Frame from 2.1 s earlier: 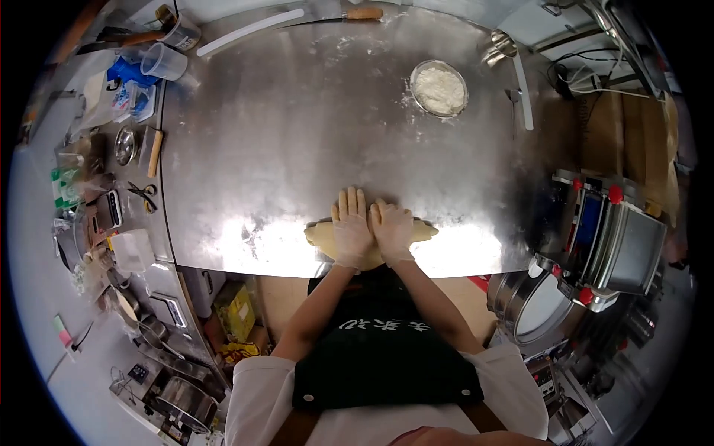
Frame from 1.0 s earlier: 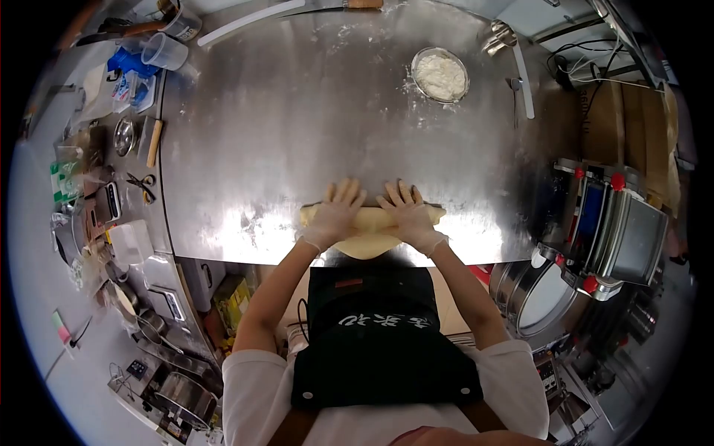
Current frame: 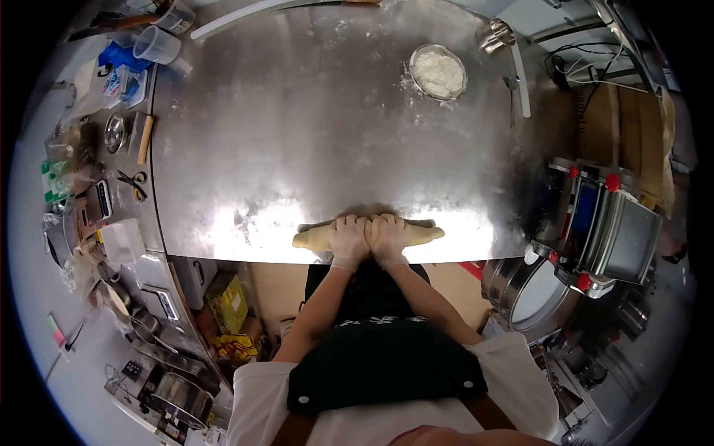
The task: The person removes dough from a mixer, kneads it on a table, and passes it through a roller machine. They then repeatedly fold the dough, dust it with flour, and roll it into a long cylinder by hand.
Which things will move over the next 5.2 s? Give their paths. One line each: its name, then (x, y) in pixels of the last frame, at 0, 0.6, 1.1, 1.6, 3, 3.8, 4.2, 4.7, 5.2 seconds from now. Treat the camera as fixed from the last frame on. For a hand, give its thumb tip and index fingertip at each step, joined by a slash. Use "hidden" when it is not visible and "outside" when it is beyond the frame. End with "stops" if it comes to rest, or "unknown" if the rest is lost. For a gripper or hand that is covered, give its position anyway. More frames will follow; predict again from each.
pale yellow dough: (369, 235) (368, 239) (368, 246) (370, 247) (372, 211) (364, 187) (370, 212) (360, 210) (360, 205)
left hand: (368, 225)/(363, 223) (334, 217)/(329, 214) (358, 257)/(361, 238) (344, 256)/(368, 238) (323, 183)/(309, 157) (339, 148)/(325, 121) (357, 217)/(351, 194) (341, 219)/(332, 188) (331, 204)/(309, 174)
right hand: (370, 223)/(375, 219) (401, 213)/(404, 208) (377, 253)/(369, 238) (397, 246)/(385, 231) (420, 190)/(424, 185) (373, 159)/(390, 136) (361, 216)/(365, 198) (373, 219)/(378, 192) (390, 204)/(401, 176)

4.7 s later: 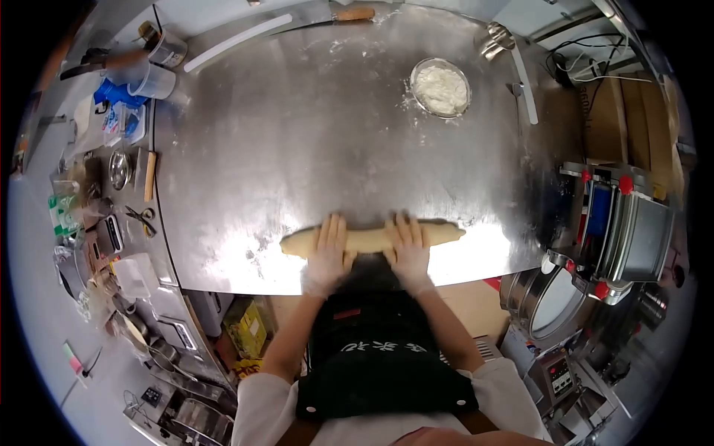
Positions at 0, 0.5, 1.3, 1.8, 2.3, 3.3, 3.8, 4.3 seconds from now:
pale yellow dough: (371, 240) (371, 235) (368, 205) (363, 218) (364, 233) (371, 247) (364, 211) (363, 215)
left hand: (353, 249)/(342, 219) (341, 236)/(316, 206) (323, 220)/(316, 186) (359, 212)/(347, 190) (351, 236)/(347, 209) (330, 251)/(298, 227) (365, 193)/(355, 171) (352, 206)/(349, 179)
right hand: (386, 247)/(388, 219) (402, 231)/(411, 202) (423, 202)/(426, 177) (360, 211)/(366, 187) (372, 240)/(371, 213) (417, 240)/(430, 214) (359, 193)/(361, 172) (372, 204)/(369, 180)

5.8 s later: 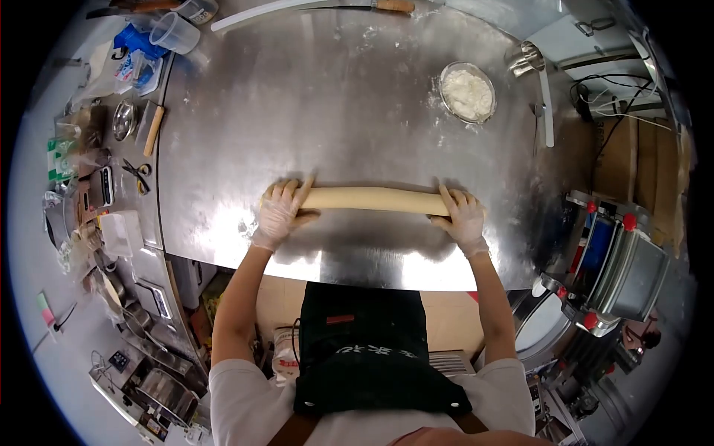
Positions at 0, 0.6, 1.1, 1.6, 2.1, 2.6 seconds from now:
left hand: (315, 214)/(313, 174) (341, 162)/(315, 133) (362, 177)/(347, 150) (353, 174)/(342, 148) (338, 187)/(321, 154) (291, 216)/(294, 185)
right hand: (434, 216)/(442, 186) (414, 176)/(433, 152) (392, 181)/(409, 162) (407, 183)/(420, 161) (420, 206)/(432, 178) (444, 230)/(451, 200)

